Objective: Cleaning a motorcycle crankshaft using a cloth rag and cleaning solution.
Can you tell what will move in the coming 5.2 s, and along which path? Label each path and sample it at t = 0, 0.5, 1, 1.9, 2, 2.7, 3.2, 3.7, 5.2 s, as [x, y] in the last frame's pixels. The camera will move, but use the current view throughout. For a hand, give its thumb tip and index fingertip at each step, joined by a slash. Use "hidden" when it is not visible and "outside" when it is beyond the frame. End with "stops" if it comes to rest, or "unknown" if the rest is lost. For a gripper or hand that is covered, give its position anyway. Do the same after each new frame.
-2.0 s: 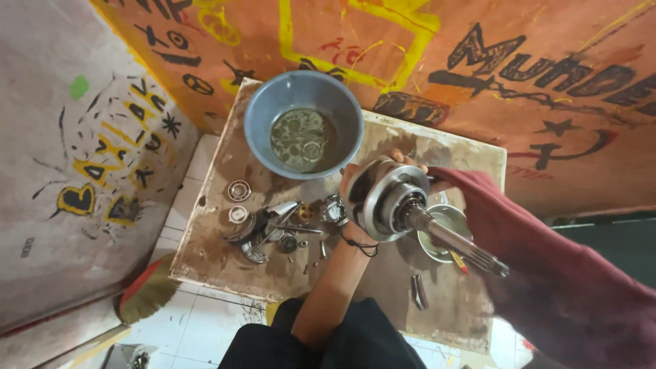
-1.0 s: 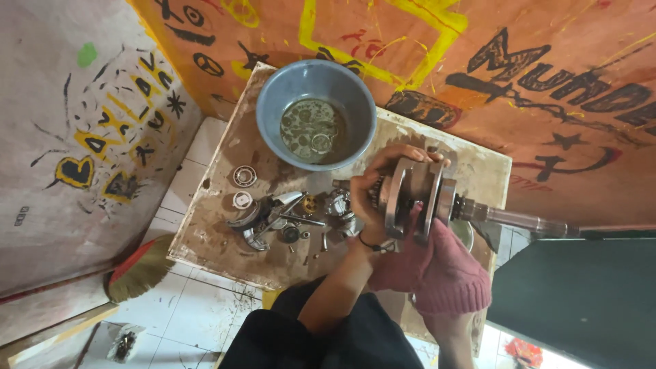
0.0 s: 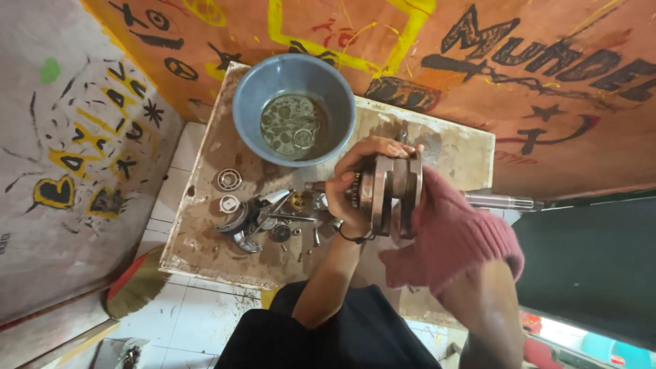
steel motorcycle crankshaft: [398, 195] [383, 192] [382, 186] [393, 184] [392, 185] [402, 199] [408, 225] [408, 223] [401, 226]
dark pink cloth rag: [454, 238] [425, 282] [424, 261] [450, 241] [447, 242] [457, 258] [454, 271] [465, 261] [419, 258]
left hand: [345, 177]/[393, 157] [331, 171]/[381, 152] [327, 168]/[372, 145] [344, 169]/[386, 144] [342, 170]/[385, 143] [411, 189]/[435, 179] [374, 174]/[420, 195] [384, 173]/[430, 192] [380, 203]/[397, 200]
right hand: [381, 368]/[398, 322] [363, 275]/[387, 250] [399, 240]/[398, 225] [412, 230]/[419, 226] [414, 229]/[419, 225] [425, 247]/[430, 232] [437, 231]/[424, 234] [434, 220]/[430, 220] [426, 239]/[421, 227]

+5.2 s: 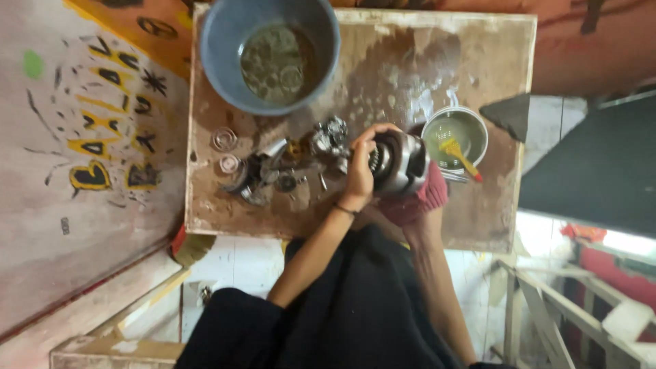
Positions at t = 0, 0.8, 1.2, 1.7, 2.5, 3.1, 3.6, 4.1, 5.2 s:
steel motorcycle crankshaft: [398, 164] [381, 184] [383, 183] [380, 179] [378, 185] [385, 176] [379, 175] [383, 169] [387, 171]
dark pink cloth rag: [422, 197] [398, 202] [402, 201] [397, 186] [394, 188] [454, 222] [398, 180] [402, 202] [400, 204]
left hand: [369, 141]/[391, 133] [361, 171]/[375, 179] [377, 202]/[369, 166] [374, 194]/[372, 171] [365, 189]/[372, 168] [370, 190]/[374, 163] [363, 185]/[371, 161] [373, 183]/[371, 158] [365, 178]/[363, 169]
right hand: [427, 175]/[424, 160] [408, 176]/[400, 175] [409, 176]/[400, 177] [380, 206]/[384, 204] [382, 207]/[383, 198] [472, 201]/[465, 206] [391, 183]/[394, 172] [396, 208]/[399, 202] [402, 205]/[402, 206]

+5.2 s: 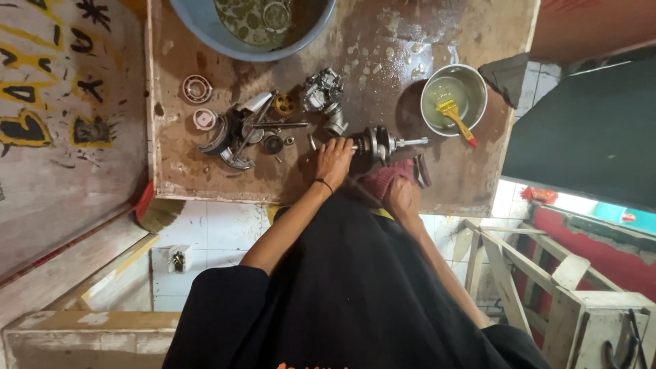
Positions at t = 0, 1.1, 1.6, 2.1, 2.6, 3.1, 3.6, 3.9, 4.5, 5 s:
steel motorcycle crankshaft: [377, 145] [374, 145] [371, 150] [369, 155] [369, 160] [367, 149] [390, 144] [392, 147] [379, 146] [379, 144]
dark pink cloth rag: [390, 179] [396, 163] [392, 154] [393, 155] [390, 152] [398, 159] [393, 162] [393, 165] [402, 135] [420, 162]
left hand: [353, 152]/[351, 142] [377, 172]/[387, 165] [380, 186]/[382, 170] [379, 194]/[383, 178] [384, 193]/[389, 176] [388, 176]/[387, 166] [396, 131]/[398, 121] [405, 134]/[405, 119] [393, 156]/[387, 124] [384, 145]/[386, 129]
right hand: [391, 181]/[391, 181] [393, 173]/[393, 153] [380, 151]/[383, 150] [397, 135]/[403, 136] [367, 135]/[372, 137] [391, 167]/[393, 166] [396, 159]/[395, 144] [378, 138]/[388, 124] [406, 114]/[398, 115] [457, 153]/[439, 158]

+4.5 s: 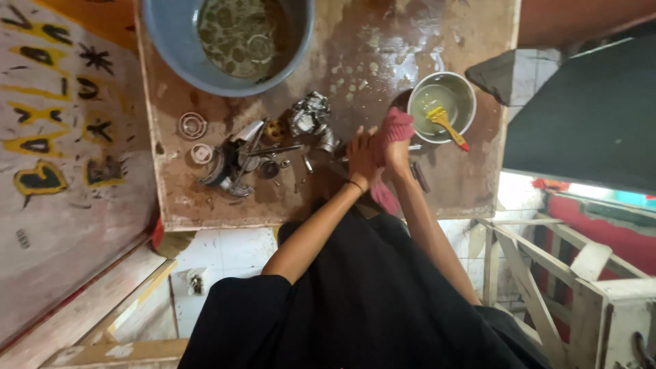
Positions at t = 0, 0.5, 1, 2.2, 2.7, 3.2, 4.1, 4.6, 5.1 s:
steel motorcycle crankshaft: [371, 156] [370, 155] [372, 154] [361, 155] [361, 154] [363, 160] [364, 158] [361, 165] [370, 162]
dark pink cloth rag: [393, 144] [411, 170] [382, 161] [382, 154] [390, 153] [381, 176] [389, 195] [385, 179] [410, 161]
left hand: [385, 165]/[376, 134] [375, 155]/[375, 140] [368, 149]/[368, 127] [354, 169]/[345, 145] [349, 178]/[347, 143] [354, 172]/[347, 148] [370, 178]/[349, 151] [364, 167]/[351, 167] [350, 160]/[360, 167]
right hand: [395, 123]/[387, 124] [446, 159]/[430, 164] [361, 193]/[397, 153] [387, 157]/[394, 141] [379, 160]/[383, 151] [392, 167]/[380, 171] [410, 184]/[404, 176] [383, 173]/[377, 179] [396, 183]/[389, 174]

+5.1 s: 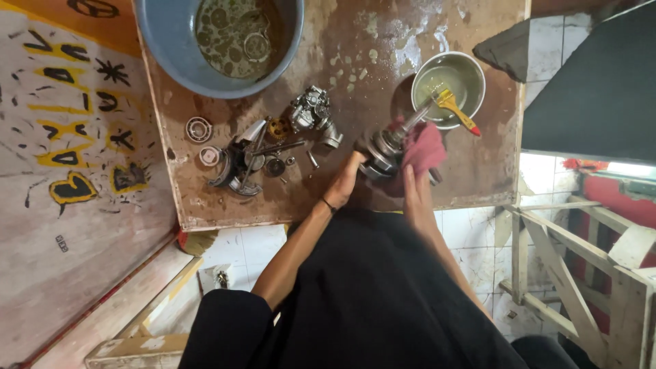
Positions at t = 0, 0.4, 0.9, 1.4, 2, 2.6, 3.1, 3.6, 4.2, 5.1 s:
steel motorcycle crankshaft: [380, 157] [375, 152] [379, 159] [380, 181] [364, 175] [373, 172] [387, 160] [395, 167] [406, 171] [411, 166]
dark pink cloth rag: [420, 154] [417, 143] [396, 173] [392, 197] [391, 195] [409, 196] [423, 180] [434, 182] [436, 181] [435, 162]
left hand: [360, 157]/[372, 163] [336, 152]/[360, 150] [343, 158]/[361, 152] [361, 173]/[369, 184] [365, 171]/[351, 183] [387, 174]/[362, 165] [397, 164]/[392, 162] [411, 172]/[421, 180] [399, 178]/[394, 146] [400, 171]/[394, 156]
right hand: [406, 177]/[400, 168] [423, 153]/[411, 136] [409, 150]/[389, 141] [395, 163]/[379, 154] [402, 166]/[386, 171] [437, 177]/[420, 173] [427, 168]/[415, 172] [412, 187]/[412, 185] [424, 180]/[419, 177] [395, 181]/[435, 153]

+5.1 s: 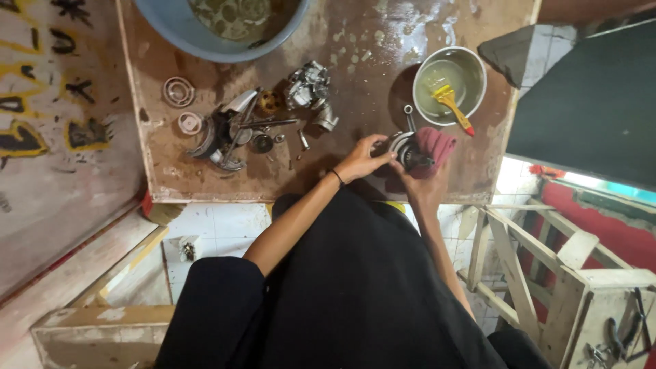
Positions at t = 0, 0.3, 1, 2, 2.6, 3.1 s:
steel motorcycle crankshaft: [407, 152] [402, 152] [367, 129] [359, 126] stops
dark pink cloth rag: [435, 149] [430, 147] [388, 105] [391, 122] [391, 136] [388, 144]
left hand: [394, 155]/[388, 140] [393, 156]/[388, 141] [351, 109]/[358, 113] [354, 151]/[337, 123] [351, 150]/[346, 131] [359, 135]/[358, 123]
right hand: [392, 165]/[436, 139] [401, 160]/[424, 142] [351, 100]/[369, 93] [377, 147]/[388, 128] [386, 152]/[396, 130] [381, 146]/[379, 138]

